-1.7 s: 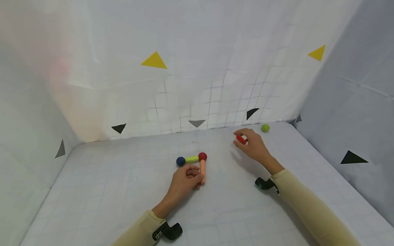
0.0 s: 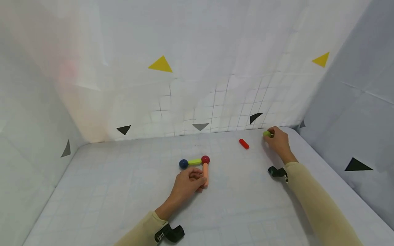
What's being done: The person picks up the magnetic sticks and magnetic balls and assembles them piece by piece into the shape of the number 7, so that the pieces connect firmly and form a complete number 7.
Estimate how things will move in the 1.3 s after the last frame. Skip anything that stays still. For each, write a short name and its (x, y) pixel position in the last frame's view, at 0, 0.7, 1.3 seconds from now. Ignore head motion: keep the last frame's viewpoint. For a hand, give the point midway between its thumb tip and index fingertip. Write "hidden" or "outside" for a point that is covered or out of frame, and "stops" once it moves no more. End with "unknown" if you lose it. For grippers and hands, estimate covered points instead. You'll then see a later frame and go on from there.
green magnetic ball: (267, 135) (260, 136) (253, 142)
right hand: (272, 134) (265, 135) (257, 141)

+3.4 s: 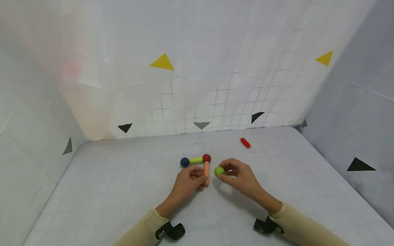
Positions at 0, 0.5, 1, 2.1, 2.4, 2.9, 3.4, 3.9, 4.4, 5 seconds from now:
green magnetic ball: (219, 172) (213, 182) (210, 187) (209, 188) (209, 188) (210, 189) (220, 188) (226, 178) (231, 182) (231, 182)
right hand: (222, 172) (217, 183) (213, 187) (213, 189) (213, 189) (213, 190) (222, 189) (230, 179) (239, 160) (250, 143)

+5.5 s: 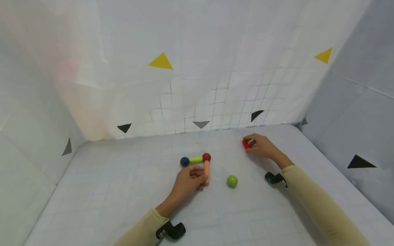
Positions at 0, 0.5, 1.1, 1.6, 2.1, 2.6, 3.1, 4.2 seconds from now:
short red magnetic stick: (246, 144) (243, 144) (232, 152) (223, 164) (215, 177) (211, 184) (208, 191) (207, 191)
right hand: (249, 145) (247, 145) (236, 153) (225, 165) (217, 179) (213, 185) (210, 192) (209, 192)

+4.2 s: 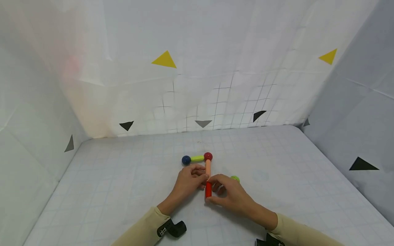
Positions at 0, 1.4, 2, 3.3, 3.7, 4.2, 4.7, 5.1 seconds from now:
right hand: (211, 191) (212, 192) (214, 189) (235, 170) (235, 179) (235, 178) (234, 173) (230, 179)

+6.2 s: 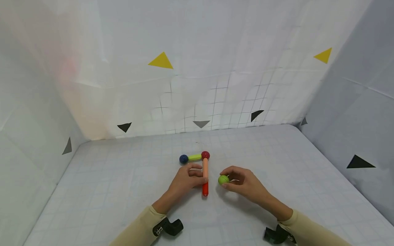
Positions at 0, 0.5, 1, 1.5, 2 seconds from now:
green magnetic ball: (223, 180) (218, 187) (212, 199) stops
right hand: (225, 180) (221, 188) (216, 200) stops

